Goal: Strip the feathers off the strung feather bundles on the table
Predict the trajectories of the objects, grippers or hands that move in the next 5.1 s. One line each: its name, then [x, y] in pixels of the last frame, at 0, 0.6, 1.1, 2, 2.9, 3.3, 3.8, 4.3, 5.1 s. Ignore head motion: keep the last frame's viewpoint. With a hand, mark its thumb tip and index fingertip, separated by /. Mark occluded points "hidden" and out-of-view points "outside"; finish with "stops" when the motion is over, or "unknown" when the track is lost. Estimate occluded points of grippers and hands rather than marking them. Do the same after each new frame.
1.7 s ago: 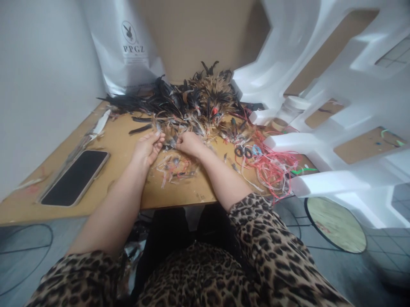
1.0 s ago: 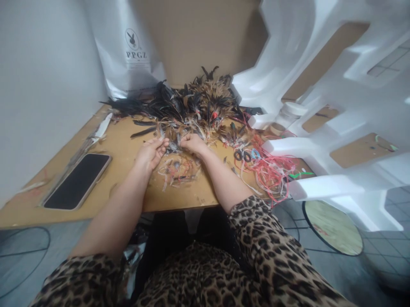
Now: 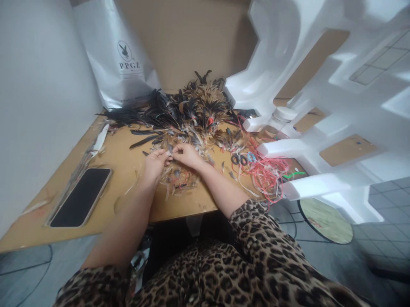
small bunch of brown feathers: [168, 146] [170, 146] [170, 145] [172, 143] [172, 144] [171, 144] [155, 140] [158, 141] [164, 144]
left hand: [171, 153]/[169, 152] [169, 153]/[167, 151] [169, 151]/[167, 151] [172, 152]/[171, 151] [173, 154]/[174, 153] [175, 155]/[175, 155] [160, 147]/[159, 149] [164, 149]/[162, 151] [167, 151]/[166, 151]
right hand: [172, 155]/[173, 156] [169, 151]/[174, 156] [172, 149]/[174, 151] [173, 148]/[176, 151] [173, 149]/[175, 152] [172, 149]/[177, 152] [179, 153]/[178, 154] [181, 151]/[180, 153] [177, 145]/[182, 147]

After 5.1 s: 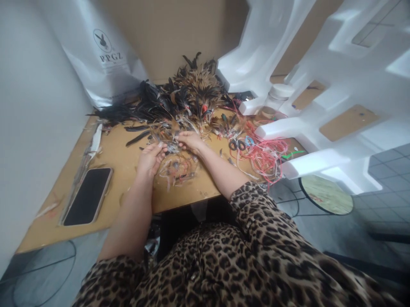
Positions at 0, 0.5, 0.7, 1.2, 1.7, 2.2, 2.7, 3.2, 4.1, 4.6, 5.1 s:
right hand: [173, 137]/[178, 138] [173, 137]/[177, 139] [169, 140]/[173, 142] [168, 142]/[171, 144] [168, 140]/[174, 142] [169, 142]/[174, 144] [170, 143]/[173, 144] [168, 140]/[172, 142] [167, 140]/[171, 143] [169, 142]/[174, 146] [168, 139]/[169, 140]

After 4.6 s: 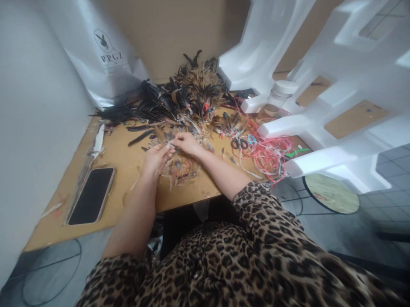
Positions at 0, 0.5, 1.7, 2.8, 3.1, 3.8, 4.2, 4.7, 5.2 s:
small bunch of brown feathers: [165, 136] [165, 136] [164, 137] [166, 136] [169, 135] [166, 134] [159, 134] [139, 132] [141, 133]
left hand: [171, 146]/[171, 145] [172, 147]/[171, 147] [171, 146]/[170, 146] [171, 149]/[172, 148] [174, 148]/[175, 147] [171, 147]/[173, 146] [165, 144]/[166, 143] [150, 141]/[151, 140] [150, 141]/[151, 140]
right hand: [170, 141]/[175, 145] [170, 139]/[171, 140] [169, 141]/[169, 141] [166, 145]/[173, 148] [167, 143]/[176, 146] [167, 141]/[171, 142] [166, 149]/[161, 134] [176, 139]/[175, 140] [173, 149]/[174, 150]

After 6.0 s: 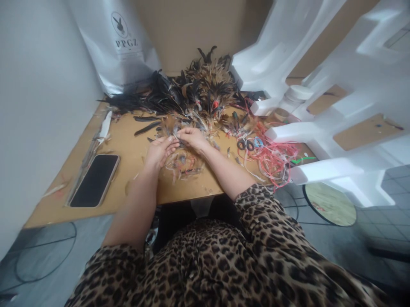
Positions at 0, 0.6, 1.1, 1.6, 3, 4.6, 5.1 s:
small bunch of brown feathers: [168, 127] [169, 127] [170, 127] [173, 128] [179, 130] stops
left hand: [173, 137]/[175, 138] [174, 138]/[175, 140] [174, 138]/[175, 140] [177, 140]/[176, 142] [181, 144]/[183, 146] stops
right hand: [176, 135]/[177, 135] [175, 136]/[177, 137] [176, 134]/[179, 137] [175, 135]/[177, 136] [176, 138]/[184, 141] stops

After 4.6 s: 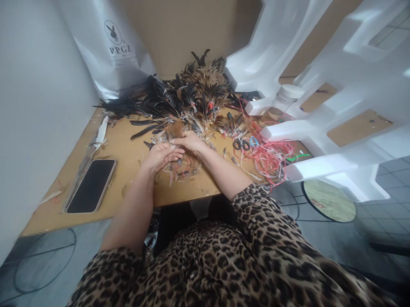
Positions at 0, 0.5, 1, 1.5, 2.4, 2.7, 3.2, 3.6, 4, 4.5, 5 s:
small bunch of brown feathers: [175, 132] [173, 132] [175, 129] [174, 131] [138, 124] [133, 123] [133, 124] [134, 124] [136, 124] [139, 124] [161, 128]
dark feather tuft: hidden hidden hidden hidden [165, 148] [165, 148] [165, 148] [168, 148] [170, 139] stops
left hand: [177, 148]/[181, 150] [175, 147]/[179, 149] [174, 144]/[177, 142] [177, 146]/[178, 147] [148, 132]/[151, 133] [144, 133]/[147, 133] [145, 132]/[148, 133] [146, 132]/[148, 133] [147, 132]/[149, 133] [150, 133]/[152, 133] [168, 140]/[169, 138]
right hand: [171, 142]/[180, 142] [170, 140]/[179, 143] [170, 137]/[181, 139] [169, 140]/[182, 142] [178, 143]/[176, 144] [180, 146]/[178, 147] [180, 147]/[180, 148] [180, 146]/[178, 145] [180, 140]/[181, 143] [180, 133]/[180, 135] [175, 137]/[178, 140]

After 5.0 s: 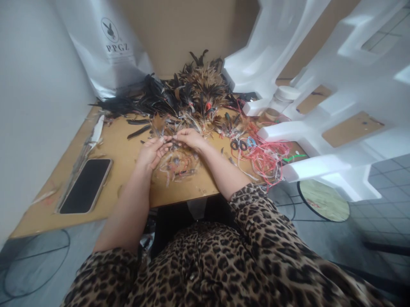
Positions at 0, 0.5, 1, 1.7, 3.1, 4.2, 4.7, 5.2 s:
small bunch of brown feathers: [158, 127] [163, 129] [152, 124] [151, 125] [151, 123] [165, 126] stops
left hand: [165, 139]/[166, 138] [168, 141]/[170, 141] [159, 135]/[161, 136] [157, 136]/[160, 136] [158, 136]/[159, 135] [169, 141]/[169, 143] stops
right hand: [172, 136]/[175, 140] [170, 138]/[174, 138] [172, 139]/[174, 140] [175, 140]/[176, 142] [166, 146]/[169, 146] [168, 136]/[171, 138] stops

